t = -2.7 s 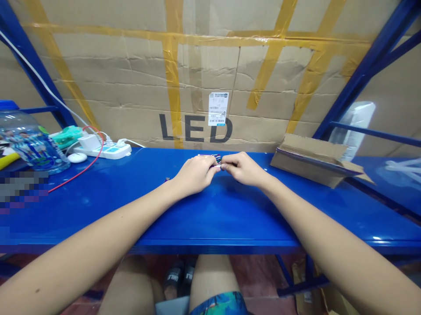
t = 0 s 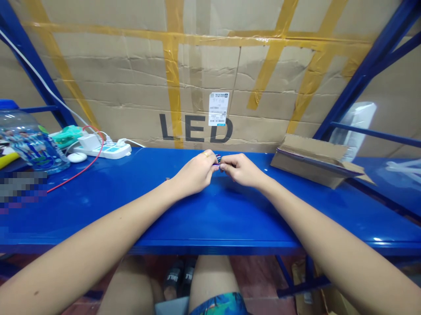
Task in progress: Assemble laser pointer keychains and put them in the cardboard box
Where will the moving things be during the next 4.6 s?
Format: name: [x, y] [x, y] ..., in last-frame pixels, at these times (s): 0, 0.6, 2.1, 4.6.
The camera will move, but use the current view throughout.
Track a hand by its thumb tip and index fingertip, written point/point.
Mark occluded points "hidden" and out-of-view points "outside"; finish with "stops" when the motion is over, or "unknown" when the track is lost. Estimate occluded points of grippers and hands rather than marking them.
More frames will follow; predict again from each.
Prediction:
right hand: [221, 166]/[225, 173] [218, 165]/[226, 172] [283, 155]/[286, 162] unknown

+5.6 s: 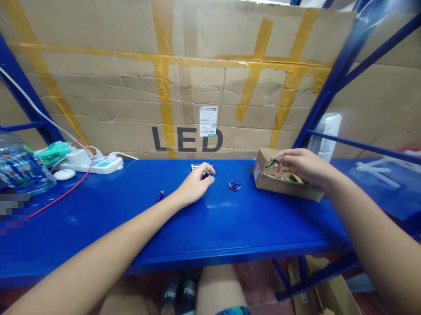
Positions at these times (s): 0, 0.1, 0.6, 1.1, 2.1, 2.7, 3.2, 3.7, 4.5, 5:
purple laser pointer: [206, 174] [208, 176] [215, 183] [219, 189] [217, 188] [215, 187] [212, 180] [204, 173] [203, 177] [206, 178]
green carabiner clip: [270, 164] [266, 163] [232, 186] [232, 194] [229, 188] [229, 188] [229, 195] [287, 178] hidden hidden
left hand: [213, 177]/[215, 175] [217, 177]/[216, 179] [228, 185]/[228, 189] [228, 191]/[228, 195] [230, 193]/[225, 187] [224, 188]/[226, 188] [224, 182]/[223, 183] [218, 172]/[214, 173] [209, 168]/[213, 174] [213, 179]/[213, 185]
right hand: [274, 158]/[275, 161] [273, 159]/[274, 159] [233, 185]/[237, 185] [227, 189]/[228, 194] [227, 185]/[238, 190] [226, 185]/[234, 191] [231, 187]/[237, 196] [287, 162]/[286, 163] [214, 168]/[215, 170] [217, 176]/[217, 181]

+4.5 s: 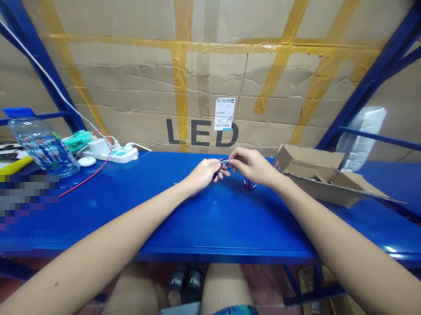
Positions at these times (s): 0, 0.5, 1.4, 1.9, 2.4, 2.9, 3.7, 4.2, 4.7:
purple laser pointer: [218, 171] [221, 172] [224, 174] [226, 175] [219, 168] stops
purple carabiner clip: [247, 184] [247, 184] [247, 184] [247, 184] [247, 184] [230, 183] [231, 172] [236, 166] [232, 167]
left hand: [224, 162]/[229, 169] [228, 174]/[228, 180] [228, 174]/[227, 184] [230, 176]/[230, 178] [226, 169]/[226, 170] [225, 170]/[226, 171] [226, 171]/[221, 174] [224, 170]/[222, 171] [227, 171]/[226, 171]
right hand: [230, 162]/[231, 164] [232, 171]/[233, 176] [232, 174]/[235, 177] [230, 175]/[238, 176] [243, 168]/[247, 174] [233, 181]/[234, 186] [228, 172]/[235, 174] [235, 166]/[241, 170] [233, 167]/[238, 172]

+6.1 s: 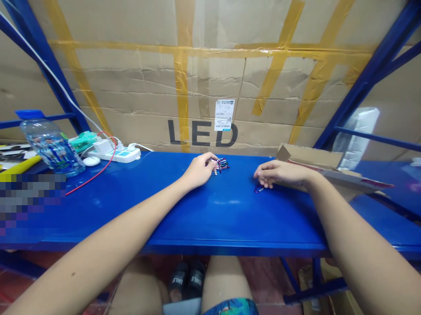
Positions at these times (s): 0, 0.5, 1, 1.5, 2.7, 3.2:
purple laser pointer: [212, 162] [212, 162] [212, 162] [220, 165] [217, 173] [217, 174]
small open cardboard box: [322, 172] [331, 172] stops
purple carabiner clip: [216, 170] [216, 170] [218, 170] [231, 172] [222, 176] [223, 175]
left hand: [215, 161]/[219, 162] [215, 161]/[219, 162] [217, 165]/[219, 165] [221, 168]/[222, 165] [198, 135]/[220, 152] [225, 171]/[221, 172]
right hand: [255, 174]/[258, 178] [264, 161]/[272, 166] [245, 161]/[246, 165] [226, 176]/[231, 175] [218, 178]/[224, 182] [223, 177]/[225, 180]

